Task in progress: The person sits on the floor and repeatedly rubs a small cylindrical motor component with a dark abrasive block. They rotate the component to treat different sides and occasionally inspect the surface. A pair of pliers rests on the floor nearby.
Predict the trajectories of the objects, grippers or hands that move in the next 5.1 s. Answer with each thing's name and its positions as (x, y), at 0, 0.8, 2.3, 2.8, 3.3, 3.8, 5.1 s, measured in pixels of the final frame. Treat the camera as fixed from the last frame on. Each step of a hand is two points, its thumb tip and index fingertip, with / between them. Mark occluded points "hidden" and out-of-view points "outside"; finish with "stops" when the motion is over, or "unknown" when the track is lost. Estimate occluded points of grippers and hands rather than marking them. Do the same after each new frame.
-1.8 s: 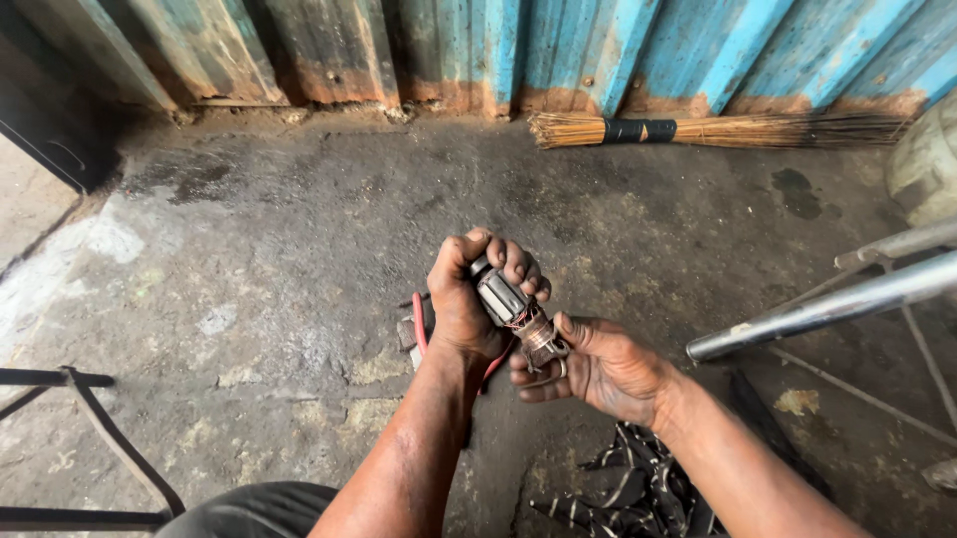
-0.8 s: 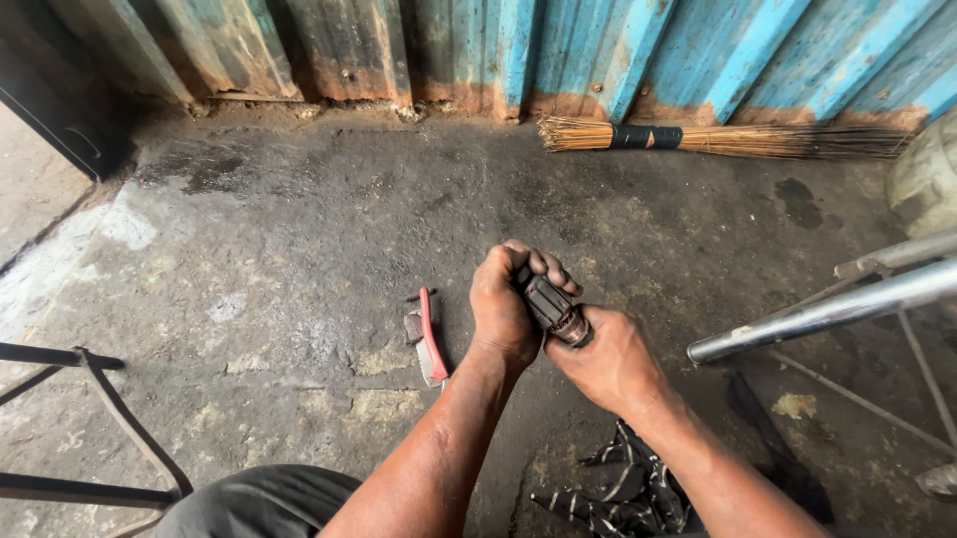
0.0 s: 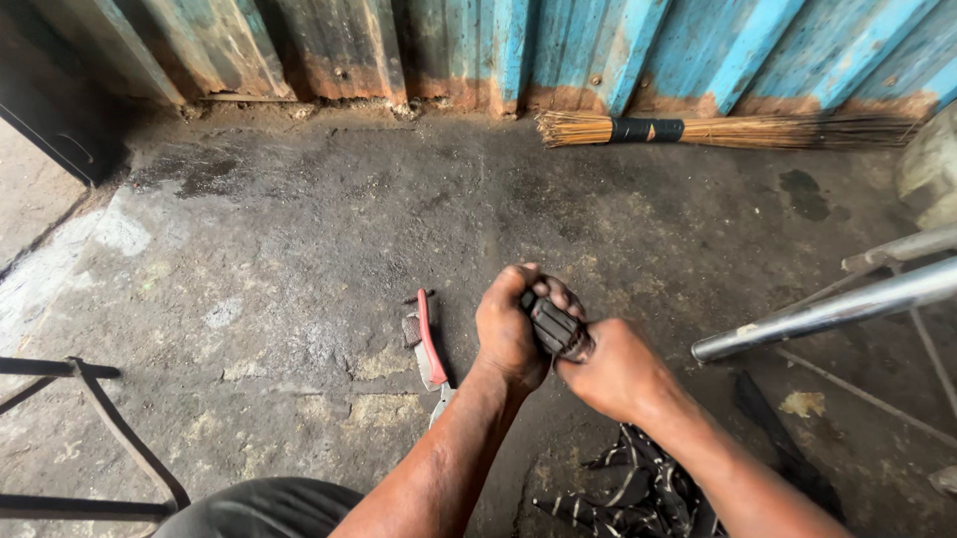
cylindrical motor armature: (553, 324) (537, 307) (563, 352) (556, 327) (564, 307) (597, 342) (580, 370)
left hand: (528, 270)/(539, 283) (487, 259)/(504, 273) (568, 290)/(571, 313) (523, 277)/(539, 288) (537, 241)/(552, 262) (637, 341)/(617, 318) (589, 307)/(584, 352)
right hand: (568, 361)/(579, 373) (566, 347)/(580, 332) (555, 418)/(567, 447) (561, 342)/(580, 347) (555, 355)/(564, 368) (577, 414)/(597, 425) (593, 438)/(591, 447)

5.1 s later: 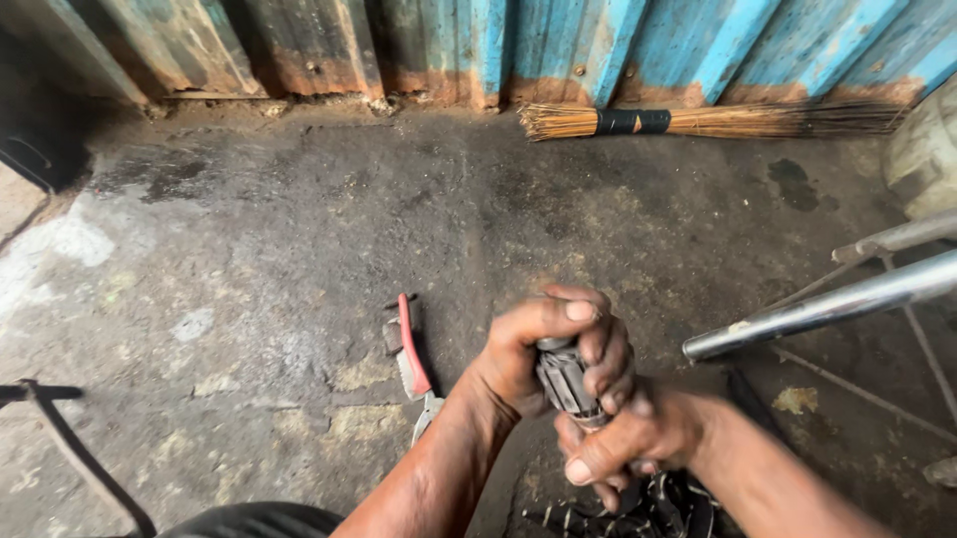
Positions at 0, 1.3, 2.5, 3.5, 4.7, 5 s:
cylindrical motor armature: (568, 381) (545, 333) (550, 325) (559, 361) (587, 317) (556, 320)
left hand: (576, 314)/(572, 361) (517, 268)/(533, 283) (510, 264)/(523, 276) (552, 280)/(607, 284) (498, 236)/(559, 266) (522, 243)/(539, 280)
right hand: (584, 450)/(583, 458) (546, 374)/(558, 383) (560, 349)/(572, 348) (554, 426)/(575, 438) (546, 351)/(551, 326) (561, 338)/(577, 353)

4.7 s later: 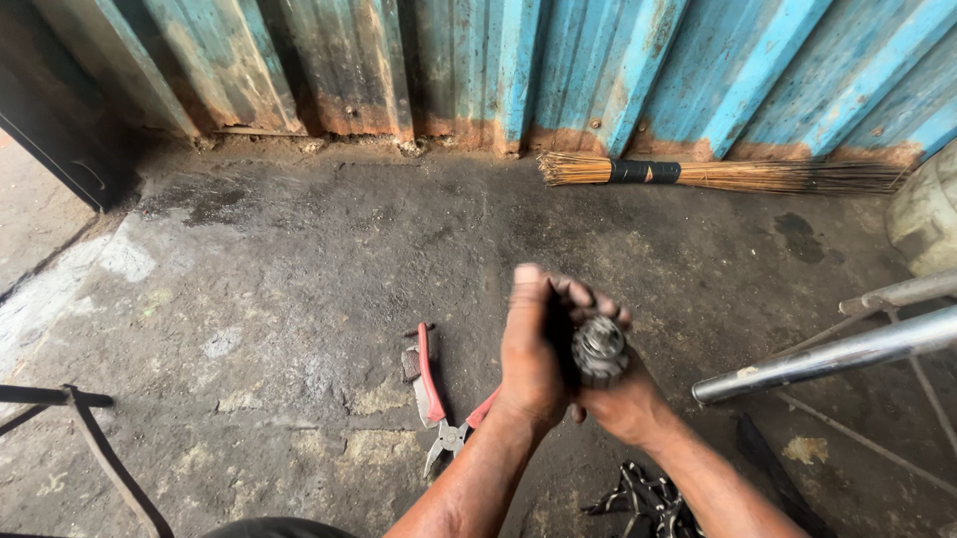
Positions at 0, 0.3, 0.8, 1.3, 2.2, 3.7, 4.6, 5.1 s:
cylindrical motor armature: (600, 350) (569, 352) (573, 361) (571, 404) (579, 382) (535, 340) (527, 333) (517, 330)
dark abrasive strip: hidden hidden hidden hidden hidden (611, 385) (569, 359) (560, 356)
left hand: (521, 270)/(576, 300) (540, 277)/(555, 312) (552, 290)/(567, 325) (575, 318)/(569, 377) (590, 315)/(586, 349) (494, 282)/(515, 305) (483, 287)/(503, 300) (470, 289)/(493, 299)
right hand: (558, 382)/(564, 358) (573, 370)/(587, 386) (572, 411)/(587, 414) (564, 453)/(597, 473) (560, 430)/(575, 416) (583, 425)/(591, 379) (580, 349)/(582, 337) (567, 373)/(569, 347)

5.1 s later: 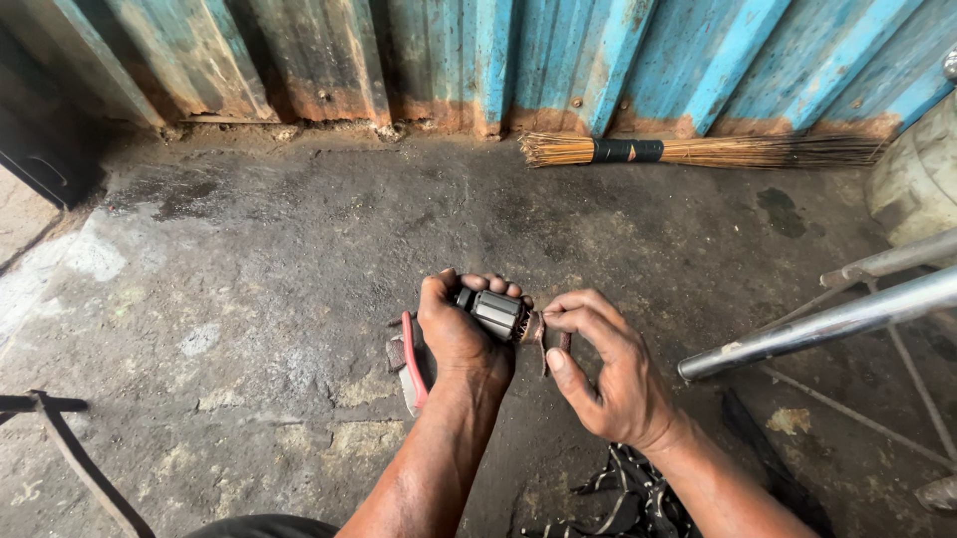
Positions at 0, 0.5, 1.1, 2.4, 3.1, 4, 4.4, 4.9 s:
cylindrical motor armature: (499, 314) (518, 320) (520, 323) (514, 334) (500, 325) (511, 331) stops
dark abrasive strip: (543, 339) (561, 349) (559, 356) (549, 363) (533, 351) (540, 356) (546, 367) (554, 366)
left hand: (450, 274)/(474, 283) (474, 268)/(498, 282) (478, 273)/(500, 288) (477, 290)/(497, 301) (470, 282)/(489, 291) (473, 281)/(498, 295) (473, 280)/(495, 292) (480, 276)/(502, 292)
right hand: (550, 356)/(552, 330) (572, 331)/(574, 335) (558, 341)/(569, 342) (558, 340)/(547, 345) (538, 362)/(551, 365) (561, 347)/(553, 351) (564, 342)/(545, 354) (565, 339)/(546, 350)

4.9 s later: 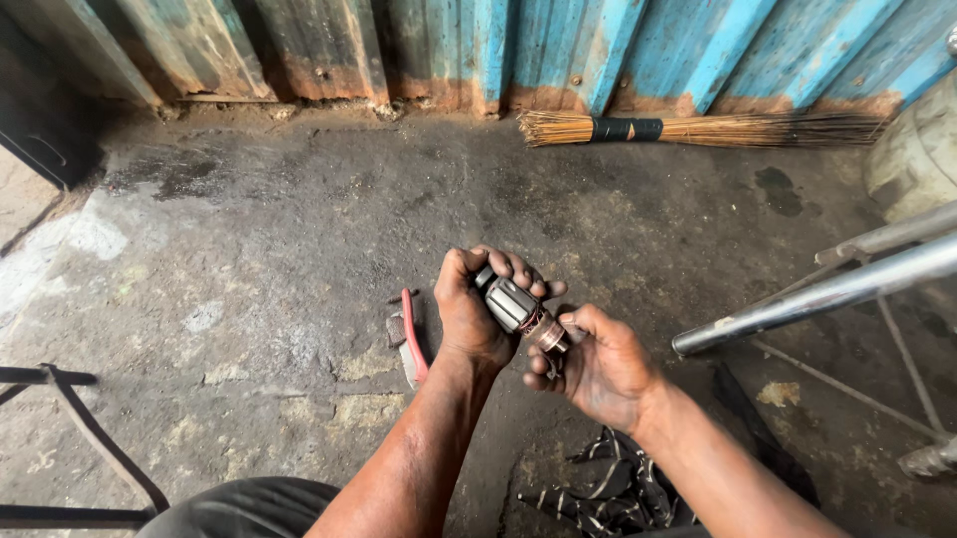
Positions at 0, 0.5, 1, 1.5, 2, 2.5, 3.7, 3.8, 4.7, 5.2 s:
cylindrical motor armature: (513, 305) (517, 304) (517, 290) (507, 294) (502, 296) (504, 306) (503, 297) (498, 298) (496, 290) (504, 296)
dark abrasive strip: (550, 341) (558, 334) (540, 313) (534, 319) (529, 318) (532, 327) (532, 320) (527, 320) (523, 310) (525, 320)
left hand: (478, 254)/(500, 269) (476, 251)/(503, 266) (459, 227)/(498, 253) (458, 231)/(488, 260) (456, 236)/(485, 264) (462, 244)/(484, 268) (467, 242)/(486, 261) (464, 244)/(483, 263) (454, 247)/(474, 260) (459, 254)/(481, 265)
right hand: (561, 315)/(543, 325) (570, 318)/(532, 326) (543, 335)/(558, 327) (539, 333)/(550, 336) (542, 326)/(550, 332) (546, 323)/(548, 329) (551, 319)/(556, 329) (533, 337)/(541, 338) (525, 336)/(526, 316) (531, 339)/(540, 312)

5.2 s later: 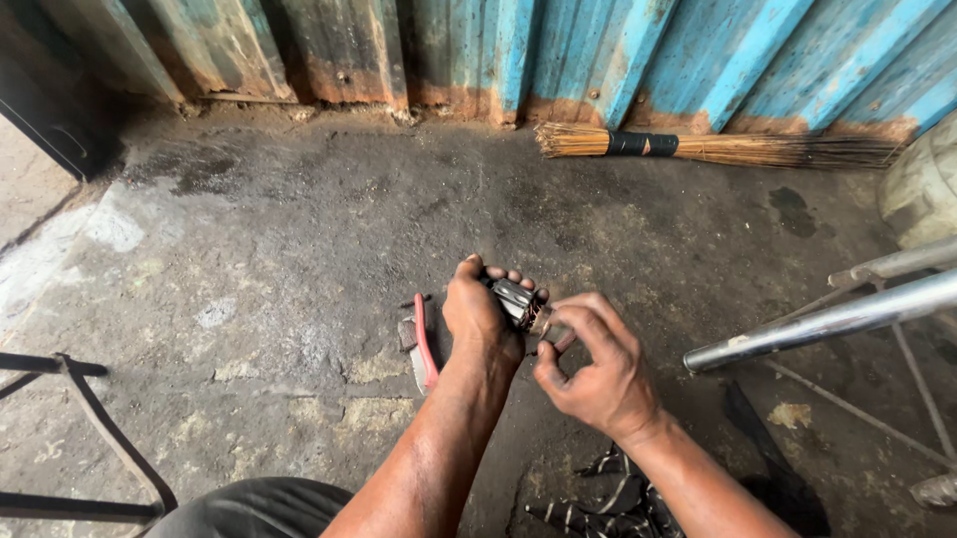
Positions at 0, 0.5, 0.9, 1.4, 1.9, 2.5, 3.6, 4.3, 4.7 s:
cylindrical motor armature: (517, 303) (522, 306) (529, 309) (514, 304) (537, 309) (543, 307) (524, 301) (554, 320) (570, 335)
dark abrasive strip: (540, 329) (548, 332) (556, 349) (540, 332) (560, 342) (571, 334) (557, 327) (573, 338) hidden
left hand: (474, 260)/(495, 272) (488, 252)/(507, 271) (492, 244)/(510, 266) (476, 248)/(496, 269) (493, 240)/(514, 269) (510, 243)/(531, 275) (478, 247)/(503, 269) (510, 248)/(534, 286) (574, 251)/(568, 294)
right hand: (545, 348)/(556, 322) (544, 340)/(560, 334) (563, 327)/(542, 338) (526, 355)/(550, 329) (545, 355)/(565, 303) (544, 353)/(596, 287) (542, 346)/(565, 307) (566, 342)/(580, 335) (548, 397)/(561, 410)

